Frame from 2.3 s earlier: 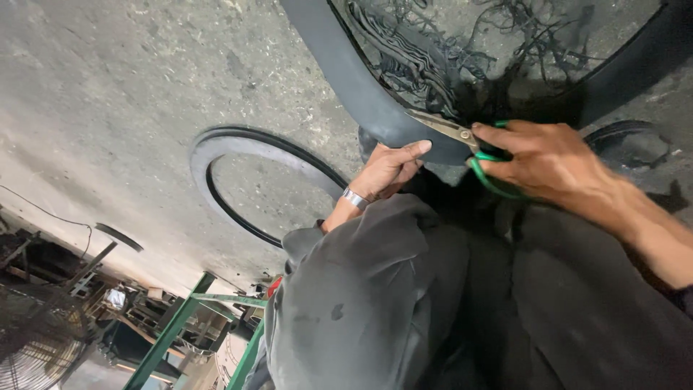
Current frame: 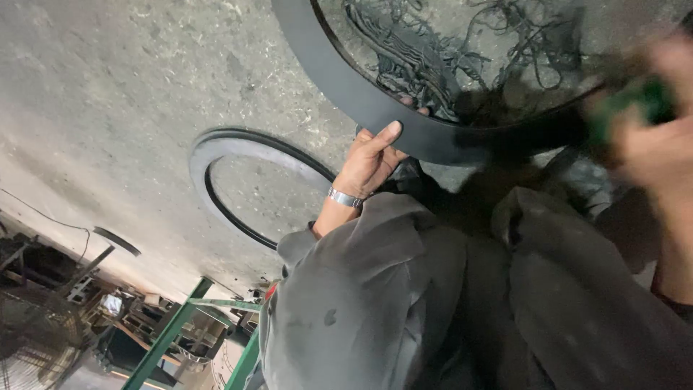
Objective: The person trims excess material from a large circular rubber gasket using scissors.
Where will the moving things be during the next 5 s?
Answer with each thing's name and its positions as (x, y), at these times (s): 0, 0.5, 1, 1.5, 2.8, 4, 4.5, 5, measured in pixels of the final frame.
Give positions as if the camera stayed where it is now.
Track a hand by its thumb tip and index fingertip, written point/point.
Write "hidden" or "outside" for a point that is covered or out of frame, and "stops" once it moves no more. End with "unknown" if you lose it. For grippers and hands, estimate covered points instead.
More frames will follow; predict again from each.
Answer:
large black rubber ring gasket: (417, 132) (423, 143) (413, 141) (384, 122) (390, 121) (409, 115) (420, 132) (399, 134)
green-handled scissors: (617, 108) (490, 147) (459, 142) (430, 129) (423, 112) hidden hidden (555, 104)
left hand: (394, 124)/(407, 104) (400, 134)/(413, 129) (395, 135)/(405, 122) (394, 134)/(402, 122) (371, 116)/(387, 114) (287, 70)/(322, 54) (300, 60)/(323, 52) (372, 128)/(390, 115)
right hand: (620, 131)/(643, 90) (509, 180)/(507, 138) (478, 176)/(469, 171) (440, 159)/(431, 140) (441, 142)/(429, 131) unknown

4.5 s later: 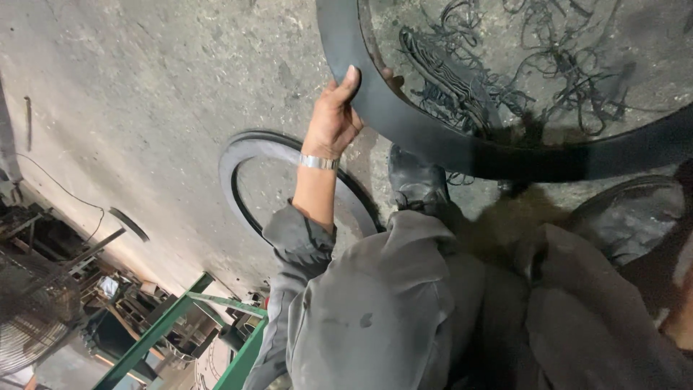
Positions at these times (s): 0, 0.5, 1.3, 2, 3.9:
large black rubber ring gasket: (455, 149) (432, 149) (434, 161) (406, 143) (455, 165)
green-handled scissors: hidden (595, 139) (483, 157) (438, 145) hidden
left hand: (350, 67)/(372, 63) (407, 140)/(426, 130) (412, 150)/(428, 143) (432, 163)/(440, 166) (412, 144)/(436, 138)

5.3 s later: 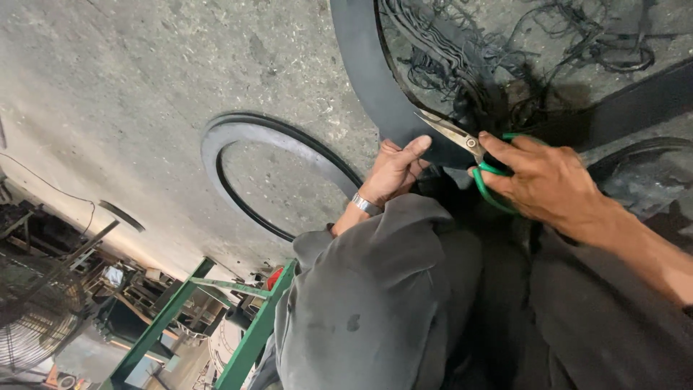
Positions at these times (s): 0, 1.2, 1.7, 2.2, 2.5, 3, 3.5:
large black rubber ring gasket: (417, 128) (458, 129) (459, 141) (443, 141) (443, 151) (438, 156) (415, 132)
green-handled scissors: (472, 144) hidden hidden (641, 94) (519, 155) (492, 157) (468, 142)
left hand: (416, 149)/(419, 160) (403, 114)/(401, 87) (381, 73)/(390, 61) (407, 129)/(423, 113) (423, 140)/(432, 125) (425, 148)/(433, 134) (443, 154)/(444, 138)

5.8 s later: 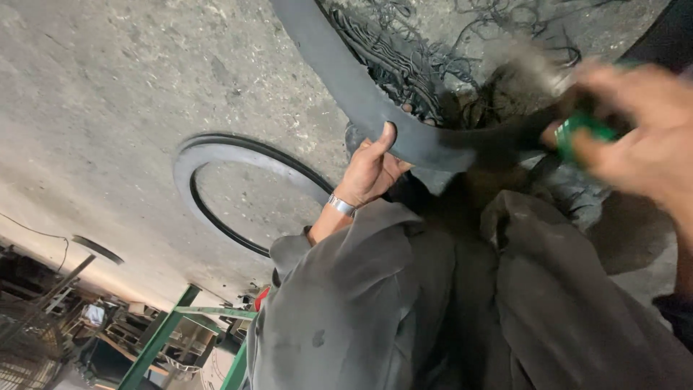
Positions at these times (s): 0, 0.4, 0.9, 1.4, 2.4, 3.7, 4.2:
large black rubber ring gasket: (424, 145) (423, 150) (416, 152) (392, 129) (385, 103) (410, 156) (400, 153)
green-handled scissors: (568, 119) (496, 148) (468, 149) (451, 148) (422, 116) (533, 144) (474, 154)
left hand: (385, 124)/(408, 110) (396, 136)/(411, 127) (395, 140)/(405, 135) (400, 141)/(410, 138) (418, 141)/(424, 138) (366, 135)/(383, 118) (373, 139)/(385, 114)
right hand: (569, 150)/(586, 103) (516, 183)/(508, 138) (505, 179)/(482, 175) (463, 188)/(458, 166) (427, 146)/(428, 108) (537, 183)/(533, 133) (494, 192)/(484, 171)

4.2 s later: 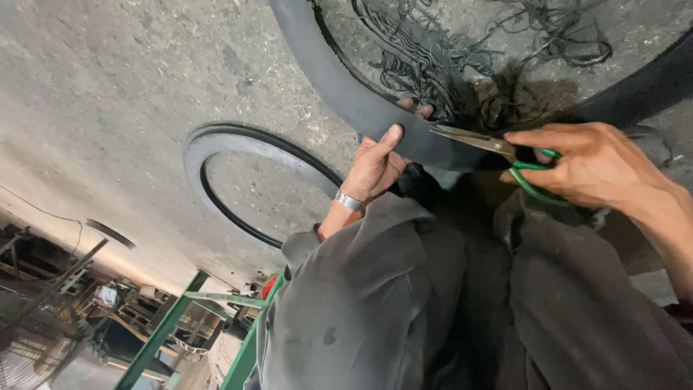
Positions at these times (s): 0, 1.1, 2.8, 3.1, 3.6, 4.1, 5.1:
large black rubber ring gasket: (422, 143) (389, 127) (414, 136) (409, 136) (404, 143) (394, 140) (392, 131)
green-handled scissors: (500, 146) (432, 129) hidden (491, 131) (455, 131) (421, 134) (500, 119)
left hand: (395, 127)/(408, 102) (405, 139)/(413, 125) (376, 128)/(391, 115) (378, 129)/(392, 119) (376, 134)/(387, 120) (379, 135)/(390, 128) (293, 98)/(329, 80)
right hand: (520, 186)/(510, 165) (446, 162)/(443, 138) unknown

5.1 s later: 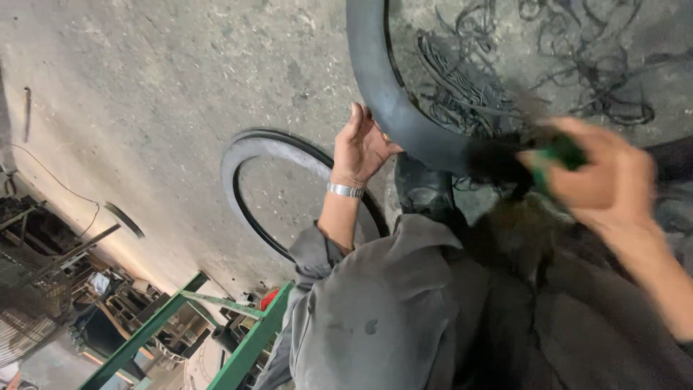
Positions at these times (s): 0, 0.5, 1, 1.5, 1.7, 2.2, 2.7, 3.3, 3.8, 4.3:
large black rubber ring gasket: (439, 146) (459, 162) (453, 142) (445, 149) (442, 149) (435, 143) (440, 144) (494, 162) (427, 189) (454, 193)
green-handled scissors: (547, 146) (592, 147) (638, 148) (506, 149) (483, 144) (458, 141) (563, 155) outside (667, 89) (553, 63)
left hand: (353, 103)/(387, 92) (381, 106)/(398, 91) (419, 123)/(433, 104) (418, 131)/(433, 110) (415, 132)/(430, 113) (422, 138)/(437, 116) (400, 124)/(437, 116) (354, 88)/(419, 79) (329, 176)/(339, 161) (417, 189)/(403, 144)

